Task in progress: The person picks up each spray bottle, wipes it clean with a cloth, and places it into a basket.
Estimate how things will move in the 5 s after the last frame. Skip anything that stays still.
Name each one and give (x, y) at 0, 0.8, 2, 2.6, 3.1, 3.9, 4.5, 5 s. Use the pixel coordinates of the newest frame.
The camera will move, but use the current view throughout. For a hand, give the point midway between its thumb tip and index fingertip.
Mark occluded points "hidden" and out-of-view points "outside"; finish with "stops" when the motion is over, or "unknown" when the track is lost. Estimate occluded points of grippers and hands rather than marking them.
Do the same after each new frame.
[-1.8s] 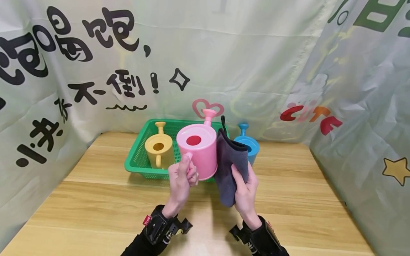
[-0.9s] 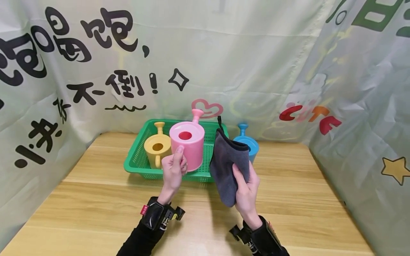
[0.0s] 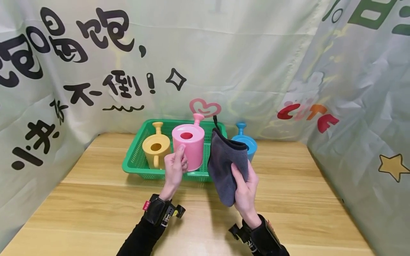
pink watering can: (189, 146) (192, 147) (196, 149) (191, 145) (191, 145) (193, 147) (192, 148) (195, 139)
dark gray cloth: (226, 165) (226, 165) (224, 166) (219, 170) (216, 171) (218, 169) (226, 164) (241, 162)
left hand: (185, 158) (188, 155) (196, 153) (197, 154) (195, 154) (197, 154) (192, 150) (192, 141)
right hand: (236, 160) (236, 160) (235, 161) (228, 164) (225, 164) (230, 163) (241, 158) (259, 151)

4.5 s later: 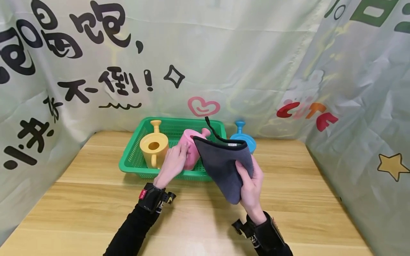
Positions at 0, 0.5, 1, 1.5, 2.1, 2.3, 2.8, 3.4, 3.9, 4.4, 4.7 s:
pink watering can: (190, 147) (194, 138) (189, 148) (189, 149) (191, 136) (191, 128) (190, 135) (183, 143) stops
dark gray cloth: (226, 164) (241, 161) (243, 161) (246, 161) (247, 161) (248, 160) (248, 160) (247, 160) (248, 160) (248, 161) (251, 159)
left hand: (190, 149) (190, 139) (188, 136) (191, 135) (188, 126) (185, 124) (183, 127) (177, 134) (185, 131) (186, 141) (184, 142)
right hand: (241, 158) (260, 151) (262, 150) (266, 150) (268, 149) (269, 149) (268, 149) (267, 148) (268, 148) (269, 149) (272, 148)

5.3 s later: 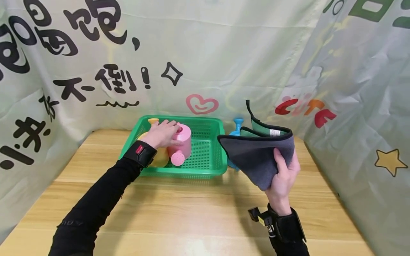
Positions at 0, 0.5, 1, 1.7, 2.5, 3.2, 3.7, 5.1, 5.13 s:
blue watering can: (235, 134) (235, 134) (235, 134) (235, 134) (245, 146) (229, 141) (225, 141) (220, 143) (219, 143)
dark gray cloth: (259, 155) (281, 154) (285, 154) (286, 154) (290, 154) (270, 152) (244, 156) (248, 146) (248, 147)
left hand: (186, 137) (228, 164) (246, 174) (255, 165) (244, 155) (222, 158) (223, 168) (211, 163) (211, 164)
right hand: (281, 144) (304, 144) (308, 144) (311, 144) (316, 145) (287, 143) (250, 141) stops

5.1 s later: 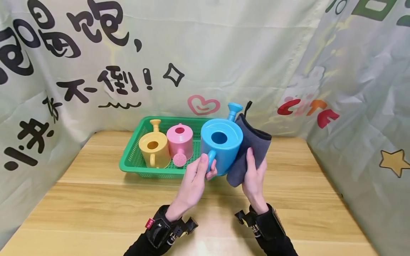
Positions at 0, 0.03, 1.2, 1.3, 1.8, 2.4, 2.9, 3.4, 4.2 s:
dark gray cloth: (250, 147) (250, 147) (237, 154) (237, 154) (239, 154) (239, 155) (246, 151) (248, 151) (252, 151)
left hand: (213, 164) (213, 165) (212, 171) (212, 171) (217, 175) (217, 176) (219, 179) (217, 181) (221, 182)
right hand: (255, 143) (254, 144) (227, 166) (226, 167) (225, 170) (232, 164) (241, 157) (247, 153) (252, 154)

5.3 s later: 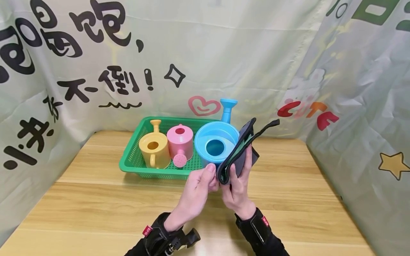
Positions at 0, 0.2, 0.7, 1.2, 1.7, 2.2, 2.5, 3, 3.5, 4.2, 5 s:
dark gray cloth: (240, 152) (238, 152) (235, 152) (250, 153) (245, 155) (238, 152) (237, 152) (235, 153) (237, 154) (245, 159) (252, 155)
right hand: (229, 172) (227, 172) (235, 163) (251, 152) (250, 153) (230, 169) (229, 170) (233, 165) (234, 168) (231, 160) (247, 156)

